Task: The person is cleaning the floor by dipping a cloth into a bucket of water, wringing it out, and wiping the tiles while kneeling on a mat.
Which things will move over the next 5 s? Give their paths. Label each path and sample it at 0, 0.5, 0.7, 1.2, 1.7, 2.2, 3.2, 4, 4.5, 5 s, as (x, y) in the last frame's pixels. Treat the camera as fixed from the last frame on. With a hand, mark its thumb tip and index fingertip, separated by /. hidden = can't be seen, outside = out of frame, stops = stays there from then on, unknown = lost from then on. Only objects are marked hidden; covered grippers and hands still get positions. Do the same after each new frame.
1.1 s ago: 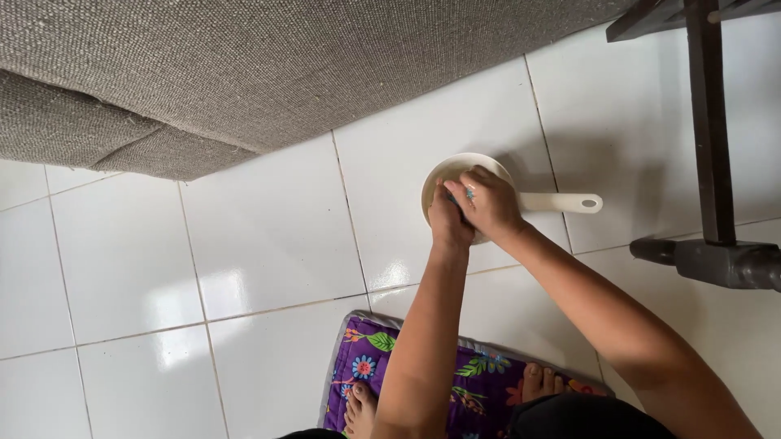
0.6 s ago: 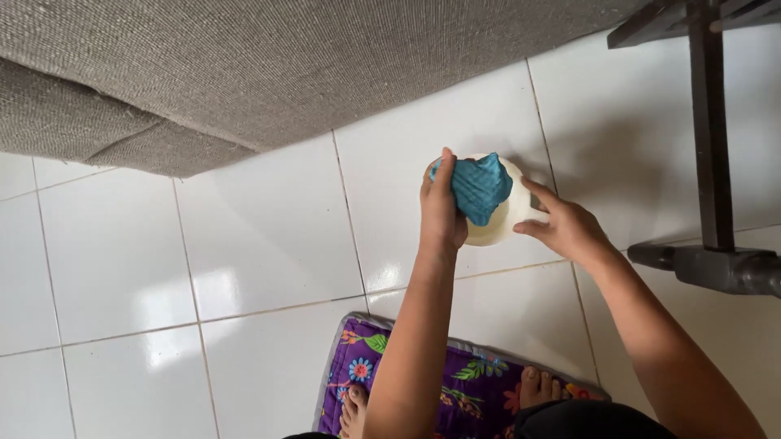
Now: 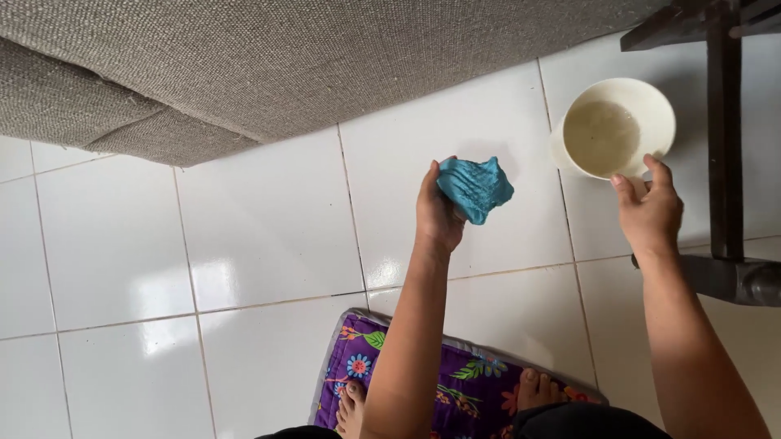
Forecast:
blue cloth: (473, 188) (509, 186) (530, 186) (515, 155) (451, 193) (453, 217) (402, 205) (493, 243) (485, 191) (476, 231)
left hand: (433, 163)/(456, 160) (488, 182)/(455, 166) (499, 206)/(487, 171) (454, 152)/(450, 145) (420, 184)/(407, 158) (475, 251)/(453, 215) (433, 225)/(403, 195) (503, 259)/(502, 232) (477, 206)/(466, 177) (457, 285)/(459, 236)
right hand: (619, 178)/(649, 157) (530, 189)/(533, 191) (571, 173)/(572, 177) (578, 139)/(575, 133) (546, 208)/(541, 192) (458, 255)/(451, 225) (449, 259)/(444, 227) (503, 254)/(507, 220) (485, 208)/(492, 174) (473, 263)/(473, 226)

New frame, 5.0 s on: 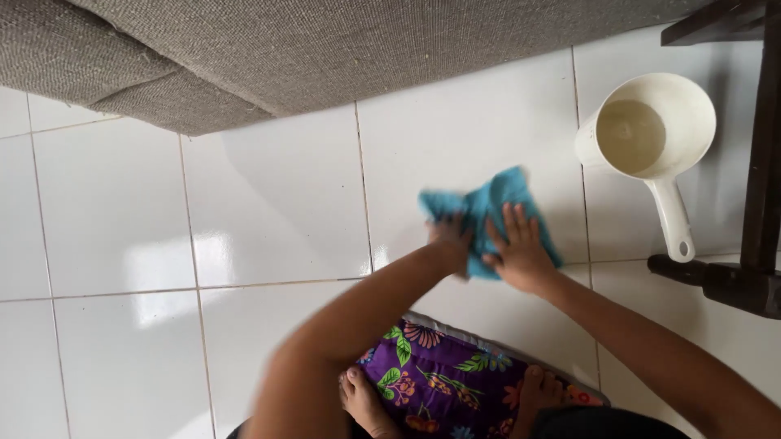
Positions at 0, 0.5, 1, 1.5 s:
blue cloth: (491, 224) (446, 209) (432, 208) (437, 235)
left hand: (467, 277)/(471, 227) (434, 282)/(426, 242) (416, 270)/(408, 234) (415, 286)/(417, 265)
right hand: (485, 256)/(488, 219) (421, 226)/(420, 189) (401, 220)/(413, 185) (419, 257)/(414, 223)

